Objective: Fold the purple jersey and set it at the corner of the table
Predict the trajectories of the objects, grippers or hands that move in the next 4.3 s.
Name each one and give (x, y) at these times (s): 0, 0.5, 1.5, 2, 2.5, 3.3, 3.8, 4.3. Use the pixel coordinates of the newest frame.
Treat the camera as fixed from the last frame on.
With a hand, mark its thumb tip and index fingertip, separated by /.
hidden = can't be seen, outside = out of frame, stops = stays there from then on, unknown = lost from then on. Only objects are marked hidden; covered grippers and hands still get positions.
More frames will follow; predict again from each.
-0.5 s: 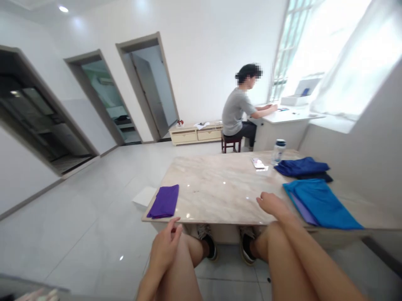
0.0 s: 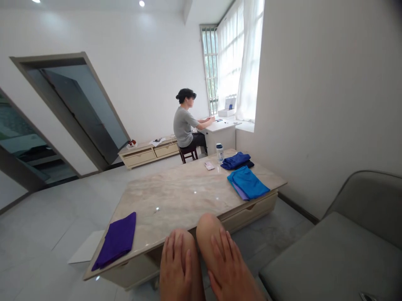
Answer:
left hand: (183, 253)/(181, 231) (187, 287)/(179, 258) (188, 284)/(166, 266) (183, 286)/(160, 279) stops
right hand: (212, 262)/(209, 235) (220, 272)/(213, 243) (216, 264)/(232, 231) (217, 262)/(231, 232) (219, 261)/(231, 232) (234, 244)/(232, 238) (235, 260)/(245, 288) (229, 280)/outside

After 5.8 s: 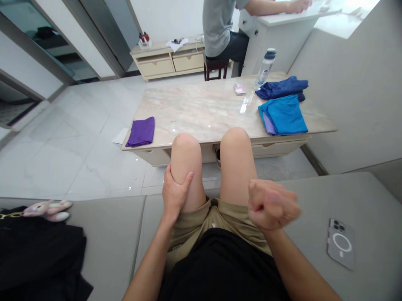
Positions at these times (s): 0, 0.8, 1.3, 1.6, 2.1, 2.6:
left hand: (189, 172)/(172, 163) (164, 168)/(174, 188) (182, 173)/(188, 197) (185, 176)/(184, 198) (193, 173)/(186, 198) (160, 155)/(158, 192)
right hand: (263, 185)/(254, 208) (235, 174)/(234, 195) (249, 180)/(251, 203) unknown

